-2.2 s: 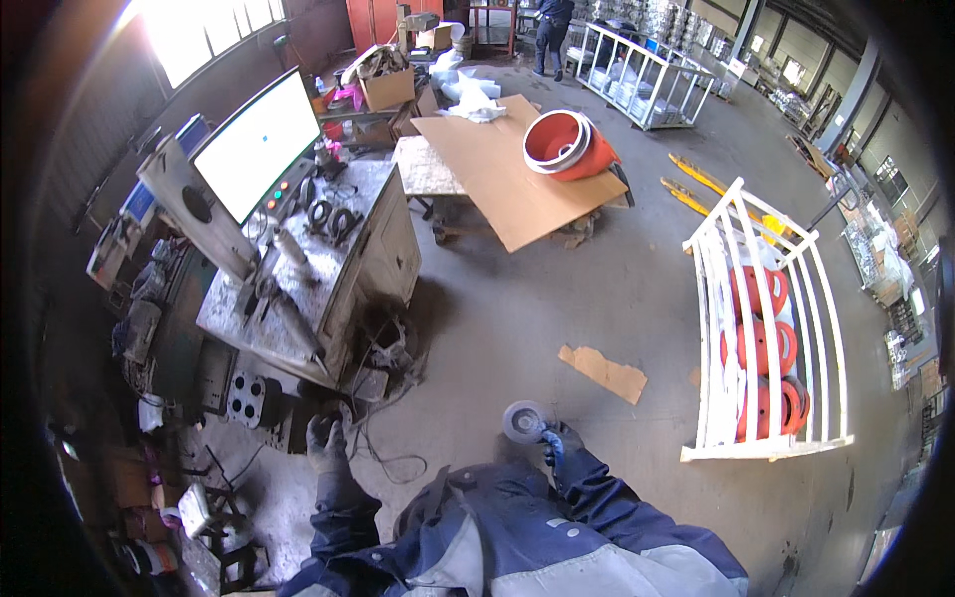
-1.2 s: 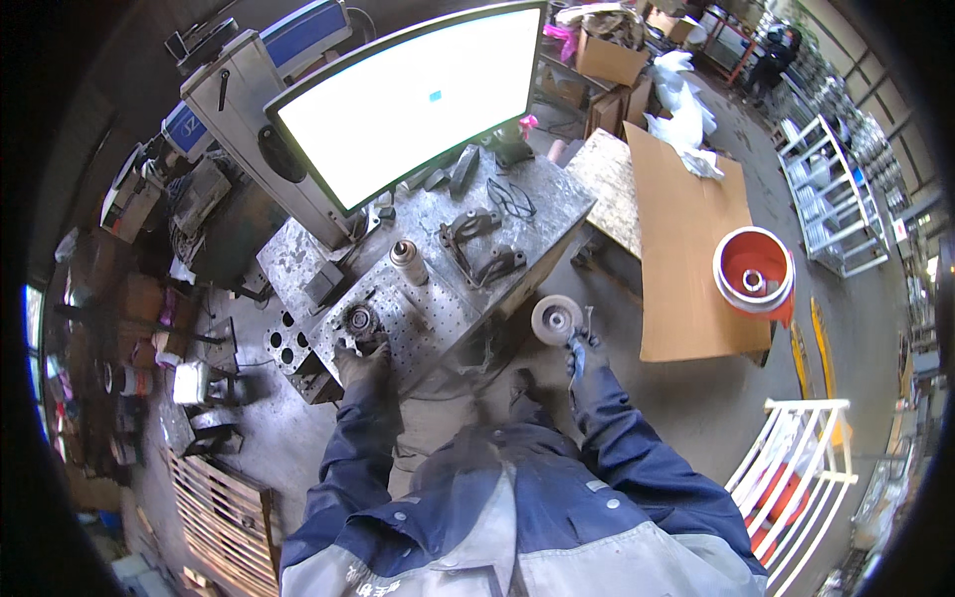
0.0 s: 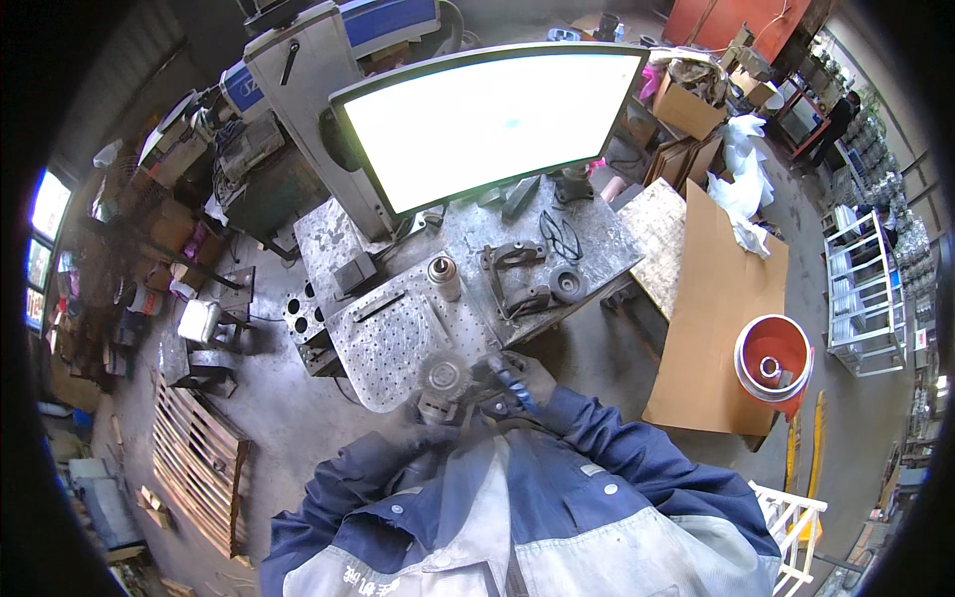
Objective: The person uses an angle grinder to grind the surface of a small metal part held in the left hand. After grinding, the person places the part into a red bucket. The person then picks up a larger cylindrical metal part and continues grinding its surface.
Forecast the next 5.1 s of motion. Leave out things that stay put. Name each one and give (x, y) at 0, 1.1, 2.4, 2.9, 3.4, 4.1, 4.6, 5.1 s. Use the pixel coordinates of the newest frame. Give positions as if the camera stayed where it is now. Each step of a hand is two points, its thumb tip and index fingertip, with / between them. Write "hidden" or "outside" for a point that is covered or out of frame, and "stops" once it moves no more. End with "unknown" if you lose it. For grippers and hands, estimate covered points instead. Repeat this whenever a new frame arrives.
angle grinder: (437, 406) (472, 418) (476, 426) (475, 428) (481, 437) (486, 446) (479, 444) (481, 435)
red wire cup brush: (443, 375) (469, 409) (472, 415) (472, 418) (476, 430) (482, 440) (475, 435) (475, 424)
metal grinder wrench: (495, 367) (482, 348) (490, 361) (497, 359) (502, 375) (475, 375) (495, 378) (502, 433)
round lock nut: (443, 373) (480, 403) (484, 409) (484, 412) (490, 422) (496, 430) (489, 426) (489, 416)
left hand: (454, 433)/(448, 392) (483, 441)/(484, 400) (486, 446)/(482, 401) (489, 446)/(483, 408) (489, 461)/(485, 411) (492, 470)/(494, 417) (488, 464)/(483, 420) (487, 452)/(481, 407)
right hand: (492, 375)/(483, 364) (477, 375)/(470, 363) (482, 387)/(482, 379) (484, 390)/(487, 385) (487, 400)/(493, 396) (476, 405)/(475, 400) (485, 387)/(499, 393) (510, 448)/(526, 440)

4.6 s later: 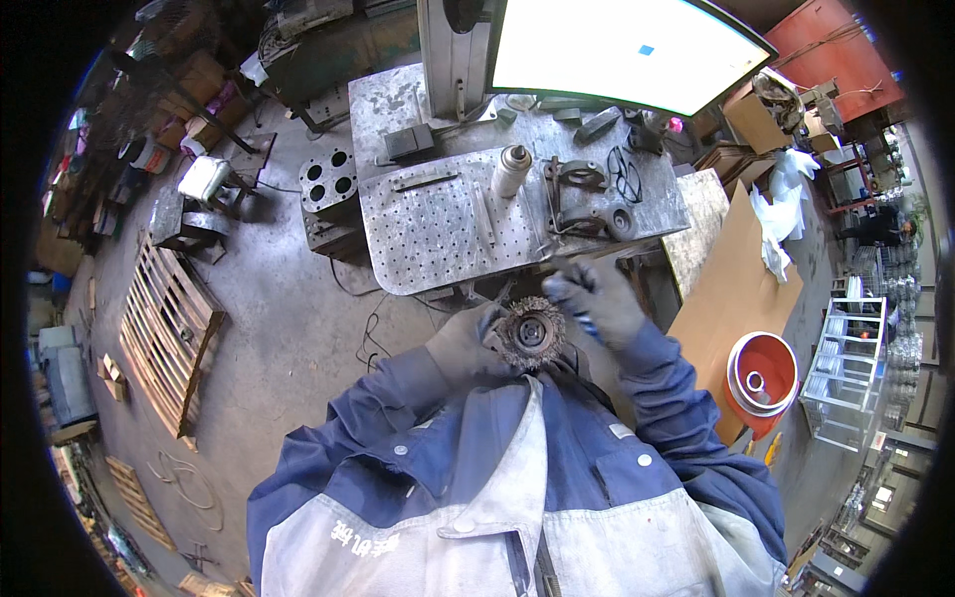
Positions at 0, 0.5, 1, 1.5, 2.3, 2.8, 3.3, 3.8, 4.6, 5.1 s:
red wire cup brush: (531, 331) (530, 320) (534, 327) (543, 342) (529, 324) (530, 313) stops
metal grinder wrench: (561, 278) (554, 339) (556, 347) (559, 320) (558, 367) (528, 366) (529, 367) (532, 369) (532, 368) (572, 347)
left hand: (521, 373)/(523, 323) (523, 358)/(522, 310) (521, 361)/(517, 321) (530, 382)/(535, 331) (524, 362)/(527, 313) (524, 355)/(524, 311) stops
right hand: (551, 284)/(557, 296) (562, 356)/(574, 354) (566, 366)/(562, 365) (573, 314)/(570, 300) (563, 354)/(554, 322) (549, 366)/(544, 347) (552, 362)/(551, 351) (554, 360)/(552, 351) (557, 363)/(555, 350) (571, 340)/(570, 316)

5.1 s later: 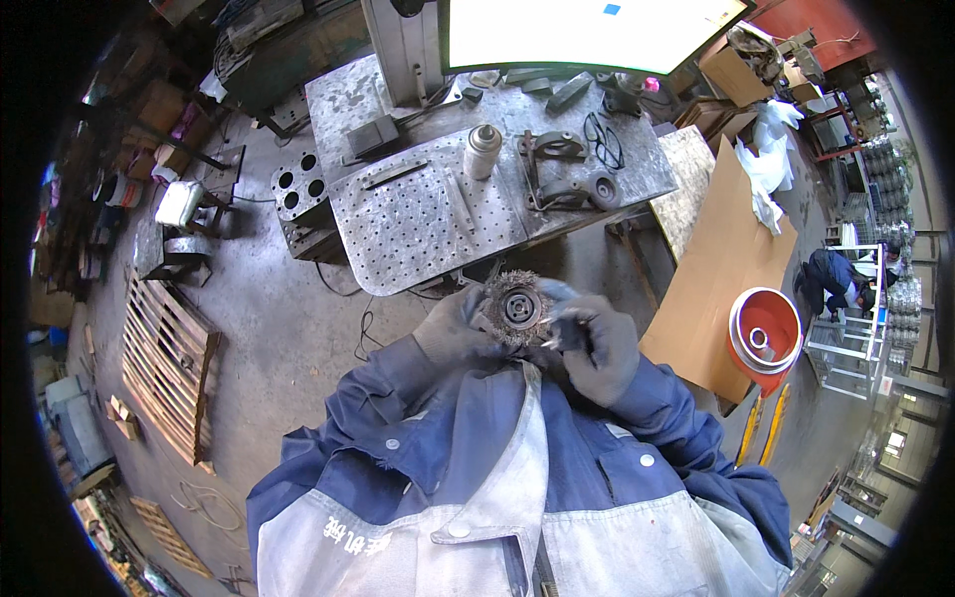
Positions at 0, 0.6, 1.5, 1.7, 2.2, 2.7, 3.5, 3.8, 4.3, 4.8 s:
angle grinder: (504, 328) (501, 316) (530, 284) (536, 286) (554, 279) (567, 271) (525, 278) (507, 285) (515, 306) (512, 301)
gray flap disc: (603, 190) (603, 190) (603, 190) (603, 190) (603, 190) (597, 190) (597, 196) (611, 211) (524, 286) (520, 280)
red wire cup brush: (518, 307) (532, 291) (673, 208) (654, 179) (635, 157) stops
metal grinder wrench: (564, 337) (568, 265) (646, 241) (639, 223) (637, 184) hidden hidden (625, 277) (569, 278) (569, 274)
round lock nut: (518, 307) (534, 293) hidden hidden hidden hidden hidden hidden hidden hidden
left hand: (512, 346)/(508, 300) (509, 347)/(507, 302) (546, 310)/(530, 277) (555, 311)/(531, 284) (578, 298)/(545, 275) (596, 291)/(564, 267) (549, 287)/(542, 290) (533, 323)/(501, 281) (531, 334)/(510, 275) (526, 335)/(509, 269)
right hand: (562, 330)/(558, 306) (561, 284)/(558, 275) (673, 205)/(659, 197) (652, 180)/(641, 182) (630, 183)/(635, 182) (608, 189)/(603, 180) (600, 208)/(598, 221) (619, 226)/(612, 227) (552, 295)/(539, 291) (540, 289)/(532, 296)

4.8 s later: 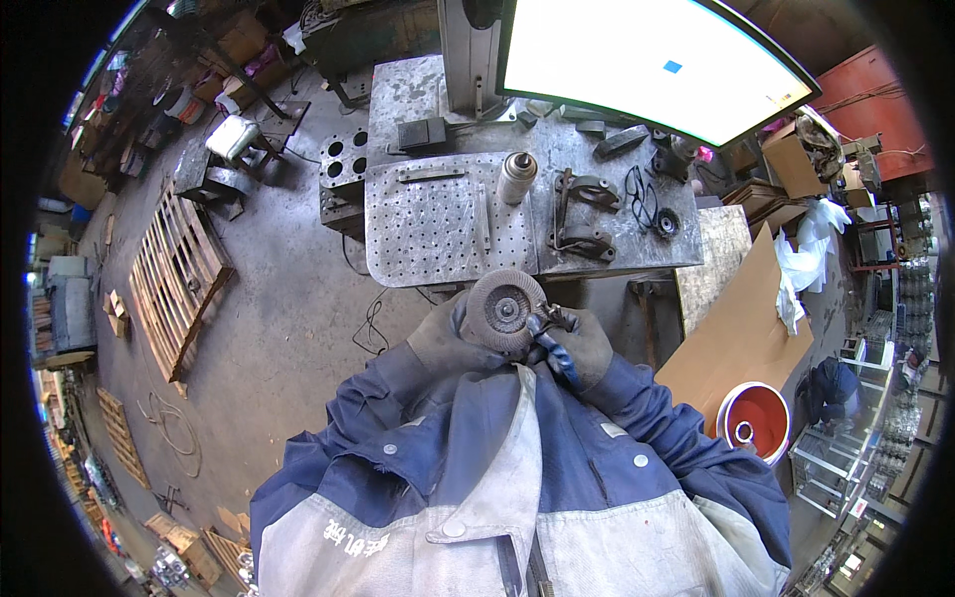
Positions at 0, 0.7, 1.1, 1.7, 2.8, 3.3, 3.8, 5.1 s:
metal grinder wrench: (561, 318) (606, 309) (596, 306) (556, 293) (533, 311) (514, 318) (512, 313) (544, 294)
round lock nut: hidden (591, 328) (582, 328) (507, 310) (505, 312) hidden hidden (513, 312)
right hand: (528, 325)/(520, 329) (584, 336)/(577, 310) (577, 334)/(570, 314) (562, 313)/(540, 289) (537, 327)/(520, 292) (524, 328)/(514, 301) (523, 326)/(521, 297) (544, 313)/(527, 277)

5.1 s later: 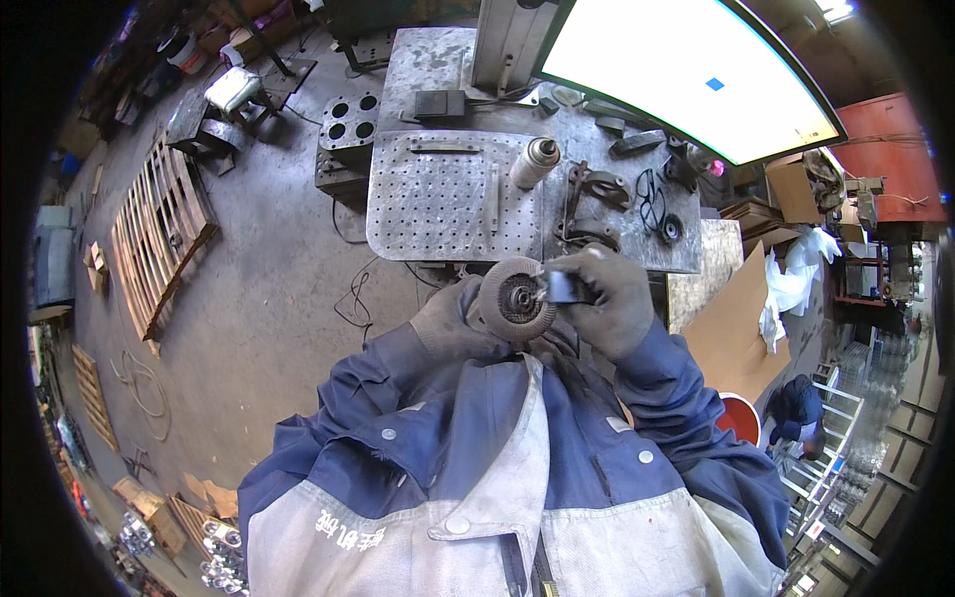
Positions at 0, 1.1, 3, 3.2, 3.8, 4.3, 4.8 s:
metal grinder wrench: (564, 287) (523, 303) (575, 329) (546, 326) (539, 316) (537, 328) (561, 321)
right hand: (560, 305)/(550, 267) (528, 315)/(532, 285) (583, 332)/(563, 309) (556, 325)/(543, 307) (546, 320)/(539, 298) (547, 337)/(532, 308) (554, 331)/(547, 300)

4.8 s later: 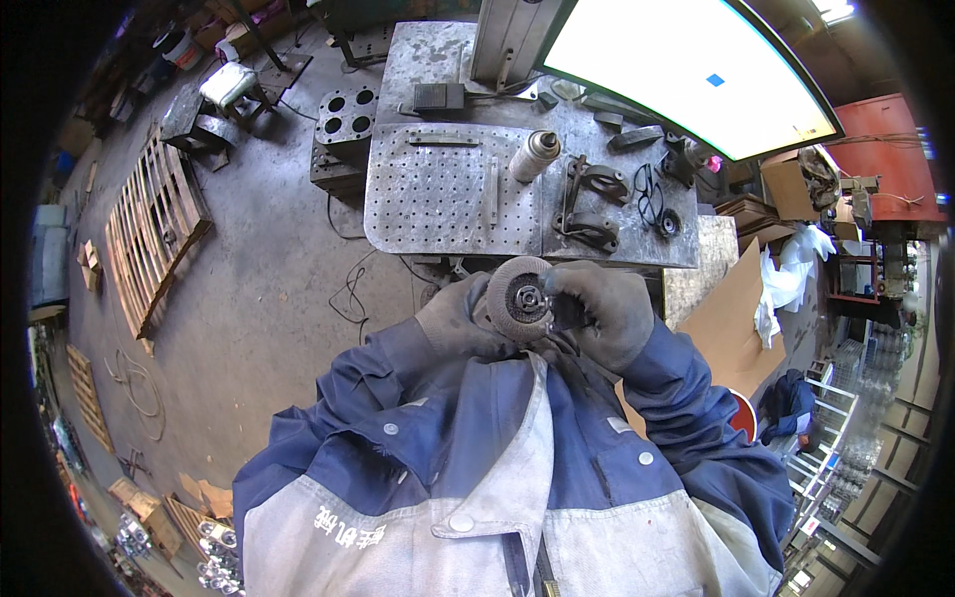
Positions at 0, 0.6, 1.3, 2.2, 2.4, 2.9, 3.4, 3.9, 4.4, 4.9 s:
metal grinder wrench: (566, 312) (549, 335) (544, 339) (569, 332) (585, 297) (569, 297) (560, 300) (554, 302) (547, 302) (565, 294)
right hand: (558, 322)/(551, 290) (562, 332)/(558, 314) (556, 337)/(556, 319) (564, 333)/(559, 307) (575, 316)/(583, 274) (568, 315)/(570, 282) (555, 314)/(563, 286) (553, 317)/(559, 291) (567, 338)/(564, 290) (581, 324)/(578, 277)

